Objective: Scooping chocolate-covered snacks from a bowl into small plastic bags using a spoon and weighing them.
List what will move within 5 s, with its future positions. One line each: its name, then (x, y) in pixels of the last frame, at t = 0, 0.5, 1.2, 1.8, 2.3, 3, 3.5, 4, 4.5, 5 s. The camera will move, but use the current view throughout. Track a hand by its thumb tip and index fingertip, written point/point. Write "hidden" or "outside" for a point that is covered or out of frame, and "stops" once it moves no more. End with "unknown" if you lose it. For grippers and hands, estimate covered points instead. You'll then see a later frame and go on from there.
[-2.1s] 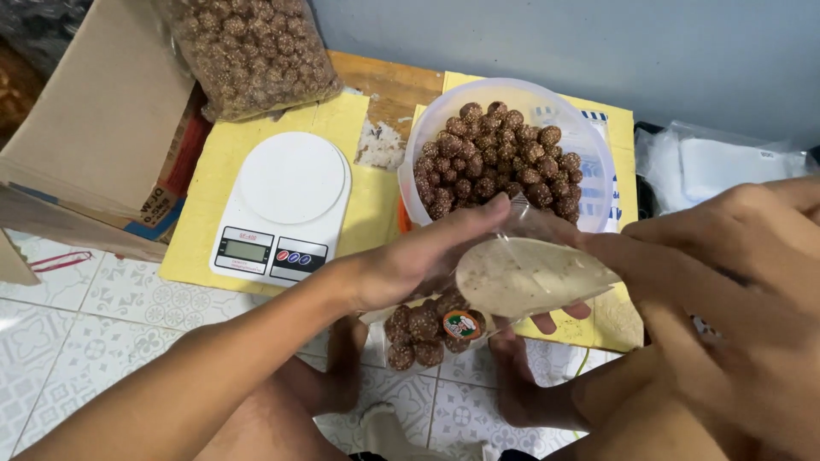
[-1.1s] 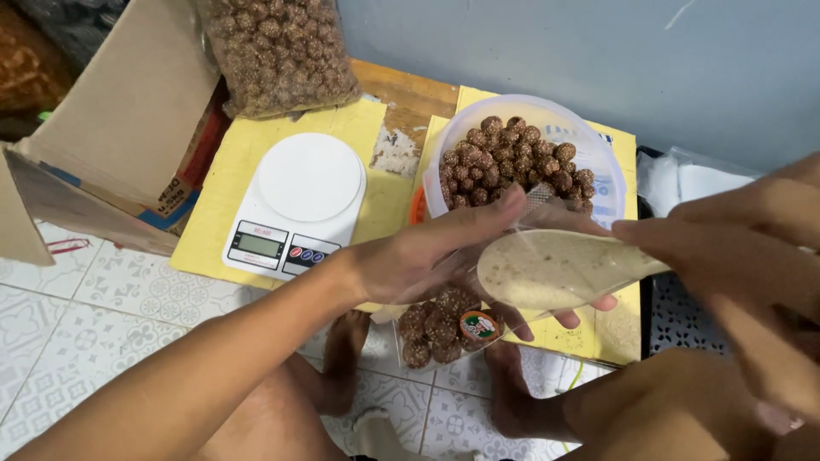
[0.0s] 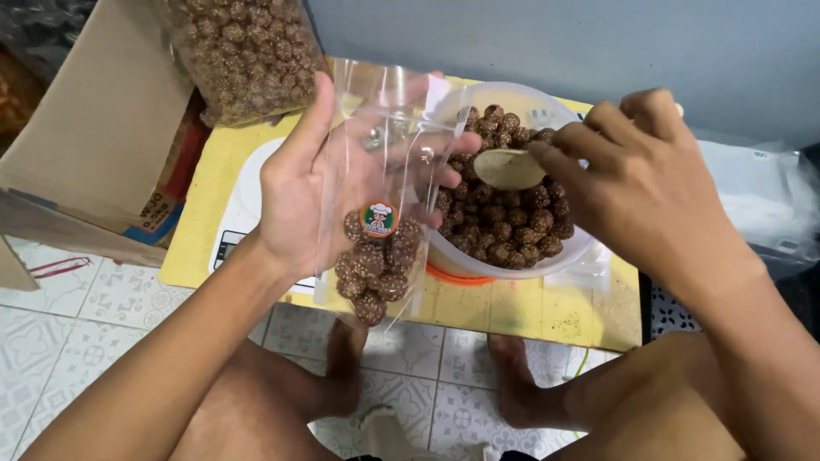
small clear plastic pouch with round sticker: (387, 199) (407, 207) (415, 209) (421, 213) (481, 265) (495, 256) (480, 285) (468, 283) (461, 267) (466, 290)
cream plastic rice spoon: (523, 166) (529, 181) (505, 193) (529, 190) (592, 131) (585, 127) (568, 239) (570, 241) (569, 195) (549, 263)
left hand: (317, 83)/(442, 80) (344, 111)/(464, 97) (363, 119)/(470, 107) (375, 119)/(474, 117) (461, 177)/(550, 194) (459, 161)/(561, 181) (489, 204)/(572, 231) (487, 204)/(553, 229) (460, 177)/(559, 183) (492, 211)/(575, 229)
right hand: (573, 166)/(542, 134) (559, 172)/(555, 164) (536, 190)/(523, 181) (566, 182)/(552, 169) (642, 131)/(639, 115) (652, 134)/(644, 107) (654, 223)/(616, 219) (662, 229)/(620, 226) (656, 183)/(639, 168) (635, 297)/(585, 249)

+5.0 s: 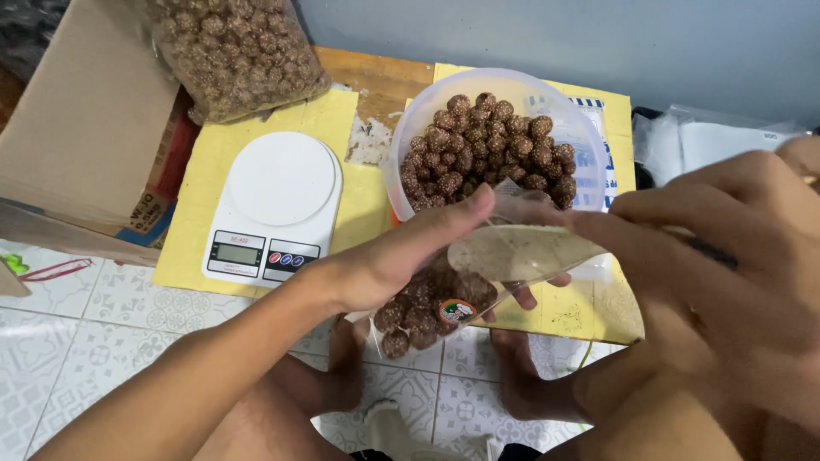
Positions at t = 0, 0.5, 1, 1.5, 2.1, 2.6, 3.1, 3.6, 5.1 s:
small clear plastic pouch with round sticker: (459, 282) (458, 288) (464, 297) (460, 294) (456, 268) (456, 280) (450, 280) (451, 276) (403, 192)
cream plastic rice spoon: (545, 251) (576, 252) (576, 275) (560, 272) (583, 211) (537, 256) (527, 259) (526, 253) (494, 161)
left hand: (482, 199)/(571, 215) (484, 208)/(574, 221) (496, 223)/(551, 235) (493, 216)/(566, 245) (463, 173)/(568, 190) (483, 194)/(563, 214) (478, 197)/(545, 218) (475, 185)/(555, 211) (342, 84)/(468, 95)
right hand: (635, 284)/(582, 235) (649, 252)/(624, 253) (644, 283)/(620, 256) (654, 276)/(599, 253) (653, 192)/(629, 175) (628, 255)/(576, 233) (610, 252)/(561, 240) (605, 251)/(565, 229) (525, 153)/(508, 143)

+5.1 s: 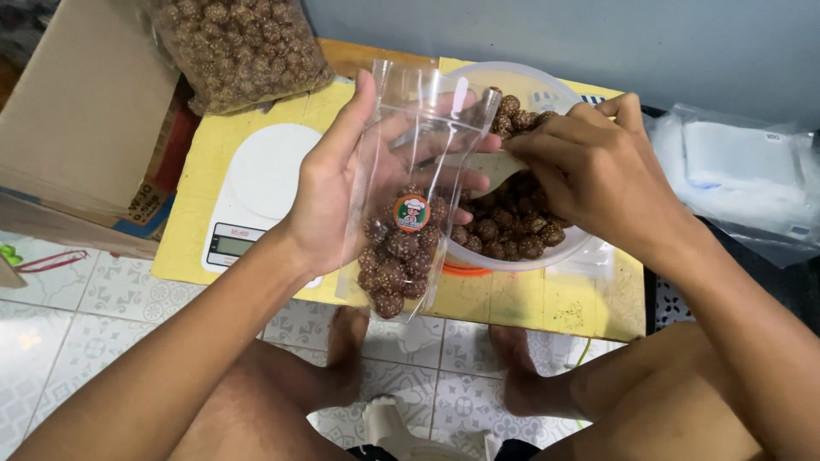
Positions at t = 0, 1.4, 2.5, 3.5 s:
small clear plastic pouch with round sticker: (415, 192) (412, 187) (521, 264) (522, 268)
cream plastic rice spoon: (502, 164) (498, 184) (594, 127) (617, 106)
left hand: (360, 83)/(480, 97) (355, 72)/(470, 82) (485, 152)/(586, 174) (484, 150)/(589, 171)
right hand: (533, 156)/(517, 146) (532, 179)/(517, 165) (653, 139)/(648, 116) (684, 118)/(678, 94)

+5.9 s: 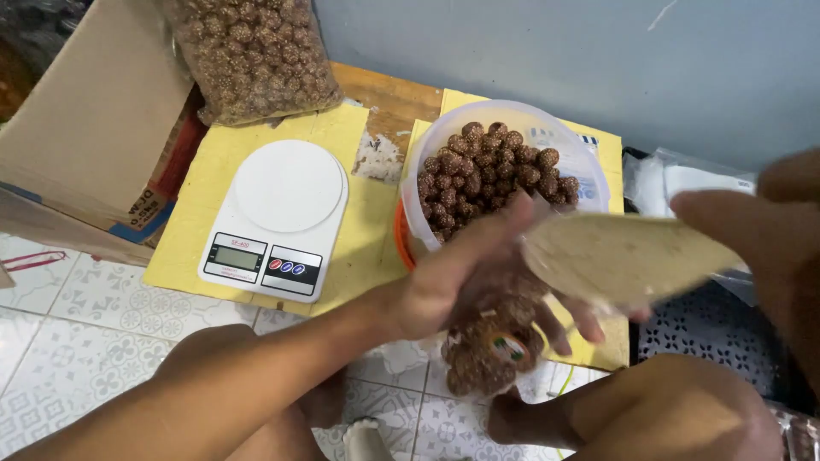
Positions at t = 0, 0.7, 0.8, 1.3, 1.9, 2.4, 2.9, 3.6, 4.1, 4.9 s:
small clear plastic pouch with round sticker: (510, 314) (467, 281) (466, 275) (474, 280) (467, 294) (465, 290) (459, 293) (417, 248) (412, 228) (427, 232)
cream plastic rice spoon: (647, 256) (587, 219) (580, 206) (590, 232) (591, 227) (596, 212) (565, 242) (556, 161) (499, 188) (514, 190)
left hand: (525, 203)/(642, 240) (464, 173)/(587, 197) (444, 160)/(574, 180) (481, 194)/(568, 197) (471, 188)/(581, 223) (469, 188)/(577, 225) (488, 221)/(557, 252) (398, 129)/(503, 171) (387, 123)/(482, 161) (396, 127)/(491, 145)
right hand: (701, 232)/(682, 213) (638, 211)/(620, 185) (677, 194)/(634, 167) (666, 262)/(625, 206) (695, 183)/(644, 189) (663, 183)/(666, 225) (663, 254)/(614, 233) (606, 159)/(592, 142) (527, 184)/(514, 170) (548, 188)/(537, 176)

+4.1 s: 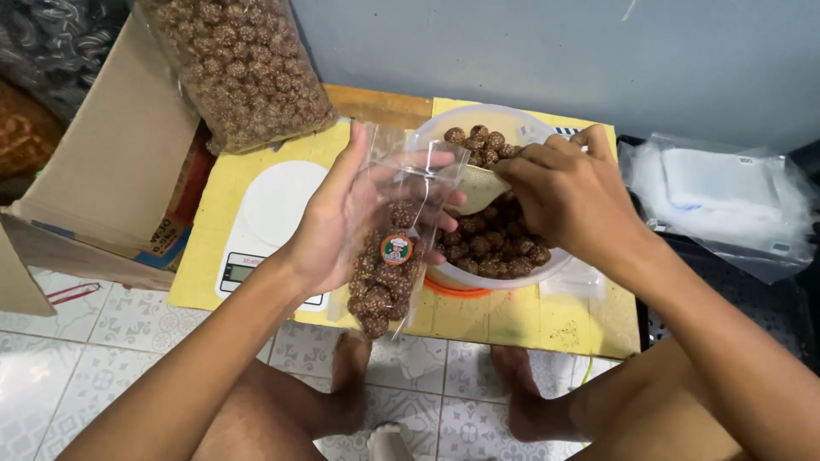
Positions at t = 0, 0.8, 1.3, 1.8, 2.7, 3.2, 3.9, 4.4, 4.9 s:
small clear plastic pouch with round sticker: (397, 230) (411, 233) (476, 278) (514, 280) (495, 278) (490, 290) (476, 299) (474, 315) (450, 310)
cream plastic rice spoon: (487, 186) (503, 187) (554, 153) (571, 147) (617, 149) (598, 162) (567, 182) (569, 262) (526, 251)
left hand: (359, 134)/(462, 161) (369, 137)/(468, 145) (454, 179)/(530, 199) (466, 177)/(566, 196) (461, 183)/(566, 197) (451, 208)/(565, 217) (404, 196)/(556, 193) (481, 253)/(548, 231) (429, 212)/(550, 231)
right hand: (514, 180)/(499, 167) (535, 181)/(524, 171) (601, 158)/(598, 143) (633, 156)/(622, 138) (704, 161)/(698, 132) unknown

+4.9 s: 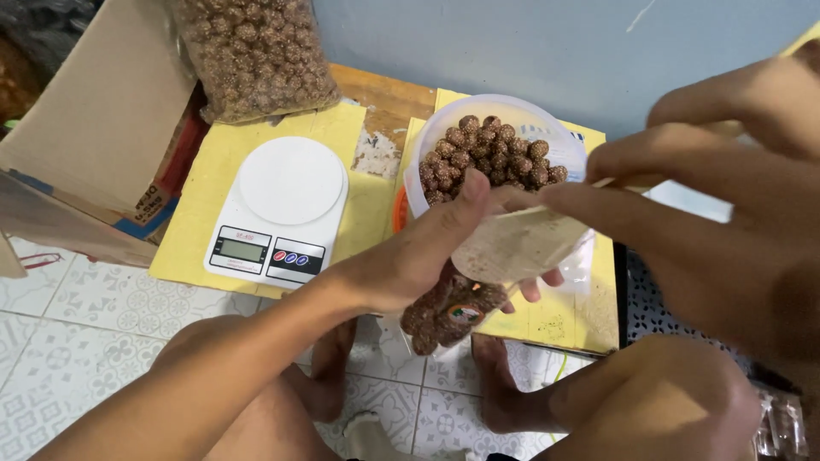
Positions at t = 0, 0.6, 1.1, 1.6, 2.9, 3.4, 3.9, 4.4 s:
small clear plastic pouch with round sticker: (471, 284) (466, 270) (462, 265) (460, 264) (391, 177) (404, 159) (399, 134) (418, 175)
cream plastic rice spoon: (545, 233) (527, 222) (514, 222) (510, 224) (493, 177) (491, 182) (489, 198) (503, 194)
left hand: (466, 184)/(566, 215) (466, 169)/(556, 212) (463, 167)/(552, 212) (507, 290)/(542, 229) (402, 146)/(418, 105) (406, 123)/(426, 95) (395, 105)/(414, 52) (430, 156)/(444, 125)
right hand: (565, 202)/(601, 186) (584, 180)/(554, 187) (569, 173)/(515, 185) (555, 180)/(522, 186) (526, 166)/(507, 151) (523, 170)/(506, 145) (525, 187)/(505, 166) (535, 182)/(525, 174)

